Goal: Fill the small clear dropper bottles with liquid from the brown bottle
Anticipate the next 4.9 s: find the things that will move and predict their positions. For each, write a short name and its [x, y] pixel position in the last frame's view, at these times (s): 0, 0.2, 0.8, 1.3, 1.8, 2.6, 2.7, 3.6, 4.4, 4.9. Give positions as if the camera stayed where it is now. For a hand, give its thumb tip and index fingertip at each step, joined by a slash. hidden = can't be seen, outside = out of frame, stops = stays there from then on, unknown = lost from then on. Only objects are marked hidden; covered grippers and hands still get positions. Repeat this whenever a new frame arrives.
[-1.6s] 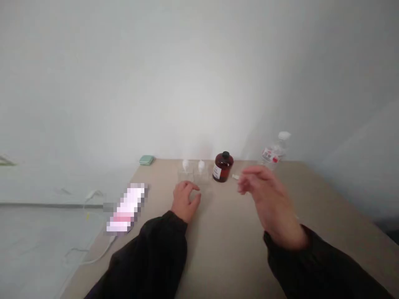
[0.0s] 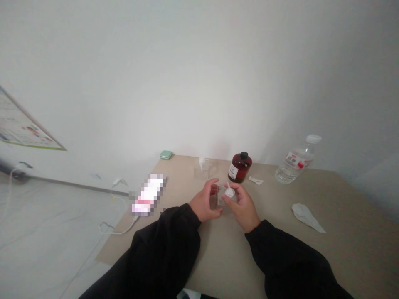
left hand: [221, 211]/[218, 181] [225, 214]/[217, 179] [225, 212]/[229, 187] [225, 211]/[228, 187] stops

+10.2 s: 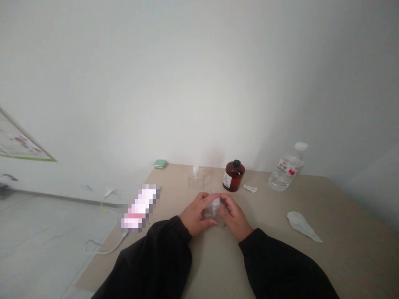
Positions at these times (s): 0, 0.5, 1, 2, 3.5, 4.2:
white dropper cap: [216, 203] [216, 203] [216, 201] [222, 195] [254, 197] [251, 198]
left hand: [219, 225]/[219, 195] [218, 224]/[219, 195] [217, 225]/[216, 191] [216, 225]/[206, 185] [213, 224]/[208, 189] [212, 224]/[207, 189]
right hand: [217, 205]/[214, 197] [214, 206]/[215, 198] [212, 206]/[213, 198] [220, 199]/[220, 192] [260, 200]/[249, 195] [259, 200]/[247, 196]

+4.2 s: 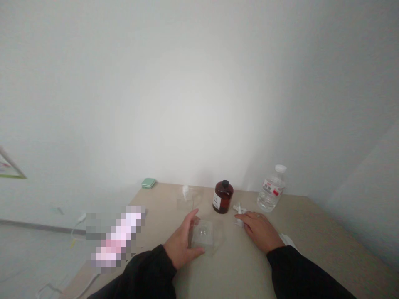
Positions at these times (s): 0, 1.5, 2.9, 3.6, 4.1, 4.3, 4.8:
small clear square bottle: [204, 235] [205, 214] stops
brown bottle with white label: [223, 198] [220, 197] [211, 244] stops
black screw cap: [226, 184] [225, 182] [214, 231] [217, 234] stops
left hand: [200, 252]/[196, 210] [199, 247]/[191, 205] [222, 272]/[209, 221] [217, 268]/[206, 221] stops
right hand: [247, 222]/[235, 217] [221, 183]/[222, 185] [211, 233]/[213, 225] [213, 234]/[209, 228] [215, 237]/[209, 223] [219, 229]/[215, 216] [214, 235]/[215, 214]

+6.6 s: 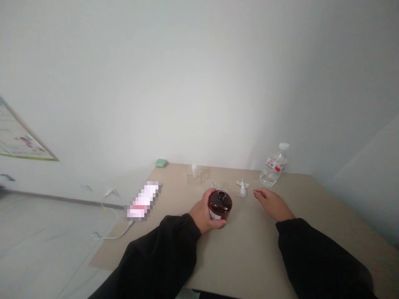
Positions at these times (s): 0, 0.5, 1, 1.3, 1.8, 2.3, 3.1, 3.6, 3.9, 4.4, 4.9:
small clear square bottle: [213, 184] [213, 184] [213, 184] [213, 184] [213, 186] [209, 197] [210, 209] stops
brown bottle with white label: [219, 206] [220, 206] [220, 207] [220, 210] [220, 208] [237, 213] [238, 210] stops
left hand: [224, 224]/[215, 190] [224, 224]/[216, 190] [226, 231]/[211, 188] [204, 194]/[201, 185] [213, 199]/[204, 178] [209, 207]/[205, 184] [214, 225]/[214, 198] stops
right hand: [254, 192]/[252, 193] [250, 195]/[251, 195] [252, 195]/[252, 186] [244, 205]/[244, 189] [215, 216]/[221, 190] [234, 212]/[235, 189] [236, 224]/[227, 197] stops

